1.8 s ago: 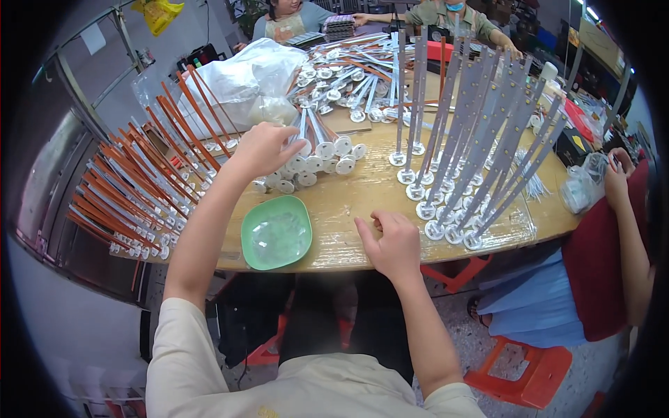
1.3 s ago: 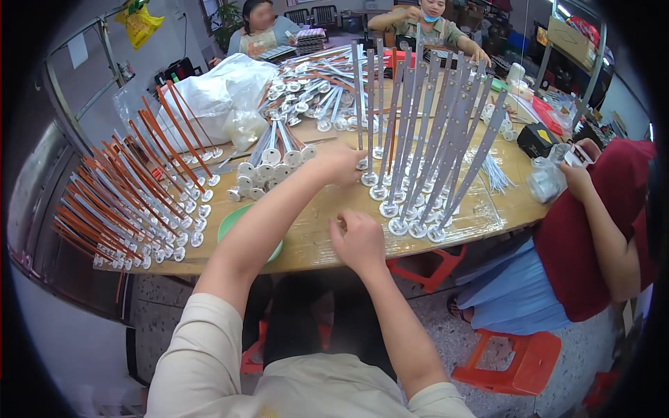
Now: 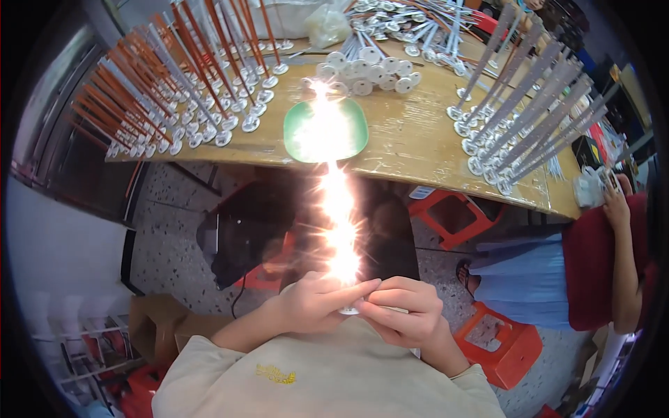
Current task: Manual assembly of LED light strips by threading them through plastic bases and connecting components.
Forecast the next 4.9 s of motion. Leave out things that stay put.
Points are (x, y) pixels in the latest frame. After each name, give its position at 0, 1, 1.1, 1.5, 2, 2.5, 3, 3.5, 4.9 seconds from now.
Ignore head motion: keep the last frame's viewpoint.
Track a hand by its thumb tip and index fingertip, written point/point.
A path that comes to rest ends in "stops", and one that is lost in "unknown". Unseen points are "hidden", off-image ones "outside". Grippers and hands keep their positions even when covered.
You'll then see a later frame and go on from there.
LED strip with round white base: (333, 188) (281, 195) (289, 184) (312, 155) (310, 159) (299, 165) (304, 157) (348, 181) (356, 217)
left hand: (355, 306)/(369, 284) (325, 295)/(327, 286) (328, 289)/(333, 280) (357, 273)/(365, 266) (357, 271)/(363, 262) (356, 268)/(357, 257) (357, 267)/(358, 256) (383, 258)/(391, 223) (367, 261)/(386, 234)
right hand: (367, 308)/(364, 303) (344, 143)/(342, 138) (341, 145)/(339, 140) (341, 135)/(333, 130) (336, 128)/(333, 122) (330, 128)/(336, 128) (342, 131)/(340, 127) (412, 261)/(423, 257) (388, 275)/(397, 269)

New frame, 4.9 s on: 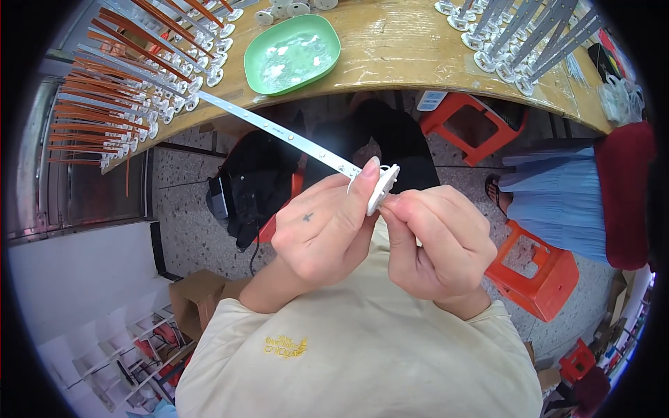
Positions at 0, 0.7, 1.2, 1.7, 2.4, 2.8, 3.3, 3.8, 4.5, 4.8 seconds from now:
LED strip with round white base: (287, 136) (342, 114) (352, 113) (356, 97) outside outside hidden hidden hidden hidden
LED strip with round white base: outside outside outside outside outside outside outside outside (325, 99) (307, 113)
left hand: (363, 193)/(371, 154) (370, 257)/(369, 182) (366, 279)/(360, 209) (364, 263)/(364, 194) outside outside outside outside (359, 198)/(369, 202) (339, 211)/(348, 212)
right hand: (389, 208)/(396, 199) (390, 232)/(421, 195) (373, 252)/(386, 236) (372, 241)/(387, 223) (419, 36)/(424, 31) (412, 43)/(421, 43) (410, 41)/(418, 45) (429, 41)/(441, 37) (378, 232)/(375, 223) (363, 246)/(353, 238)

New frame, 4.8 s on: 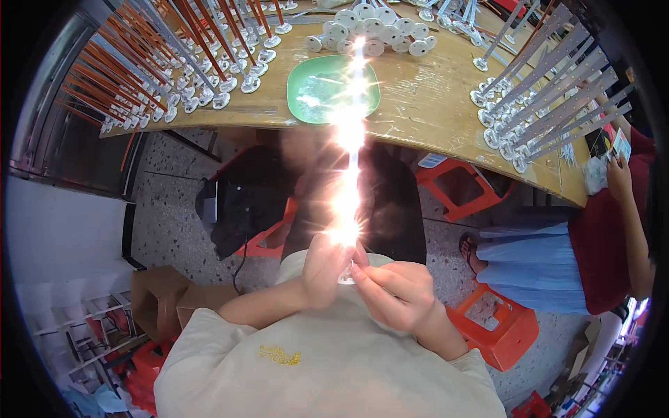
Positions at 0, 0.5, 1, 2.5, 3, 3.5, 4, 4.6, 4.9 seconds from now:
LED strip with round white base: (353, 157) (300, 135) (299, 131) (403, 176) (376, 153) (397, 146) (410, 73) (435, 2) outside
left hand: (351, 246)/(354, 247) (332, 229)/(327, 226) (332, 232)/(323, 228) (372, 185)/(420, 227) (377, 180)/(412, 227) (389, 167)/(421, 224) (400, 144)/(420, 205) (316, 127)/(373, 166) (286, 143)/(337, 174)
right hand: (362, 279)/(359, 271) (375, 111)/(373, 104) (371, 103)/(364, 98) (392, 247)/(407, 247) (396, 242)/(406, 239) (396, 240)/(411, 231) (407, 214)/(436, 205) (416, 26)/(429, 8) (386, 12)/outside

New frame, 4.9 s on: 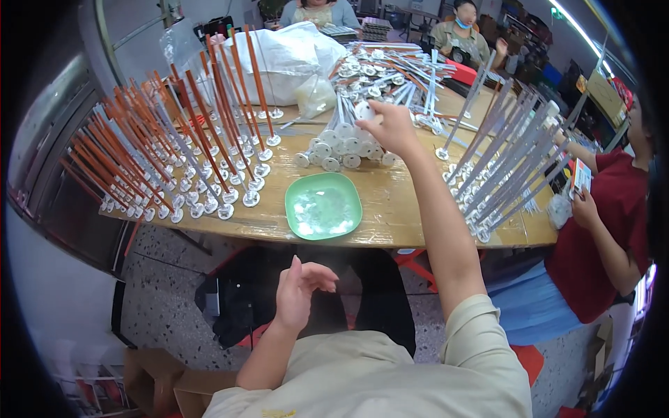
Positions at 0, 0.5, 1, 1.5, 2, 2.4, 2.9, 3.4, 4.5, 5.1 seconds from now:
LED strip with round white base: (359, 108) (355, 122) hidden hidden hidden hidden hidden hidden hidden hidden
LED strip with round white base: (465, 102) (465, 102) (465, 102) (433, 104) (418, 140) (365, 246) (320, 263) (283, 260) (289, 254) (308, 260)
left hand: (289, 256)/(331, 278) (320, 269)/(348, 288) (434, 168)/(430, 162) (437, 150)/(433, 142) (418, 182)/(416, 190) (370, 298)/(377, 307) (338, 328)/(336, 323) (310, 321)/(314, 318) (320, 323)/(323, 315) (334, 324)/(343, 330)
right hand: (357, 125)/(366, 107) (354, 139)/(365, 116) (412, 214)/(418, 220) (406, 213)/(415, 224) (414, 228)/(435, 215) (379, 322)/(385, 315) (349, 346)/(351, 337) (331, 345)/(318, 342) (326, 211)/(324, 204) (336, 209)/(335, 204)

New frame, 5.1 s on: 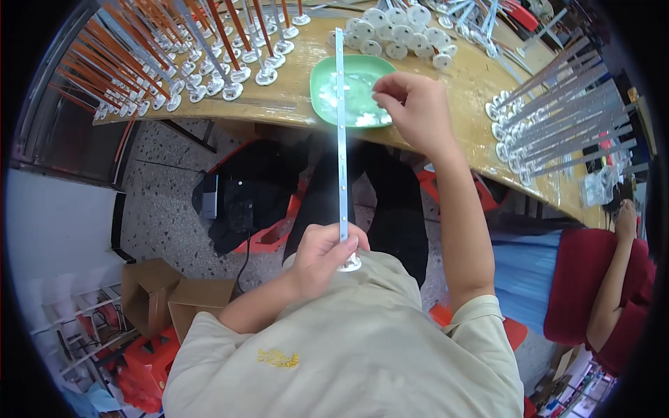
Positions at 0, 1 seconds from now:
LED strip with round white base: (342, 146) (357, 173)
left hand: (356, 239)/(363, 248) (367, 199)/(412, 221)
right hand: (378, 97)/(377, 92) (400, 267)/(406, 262)

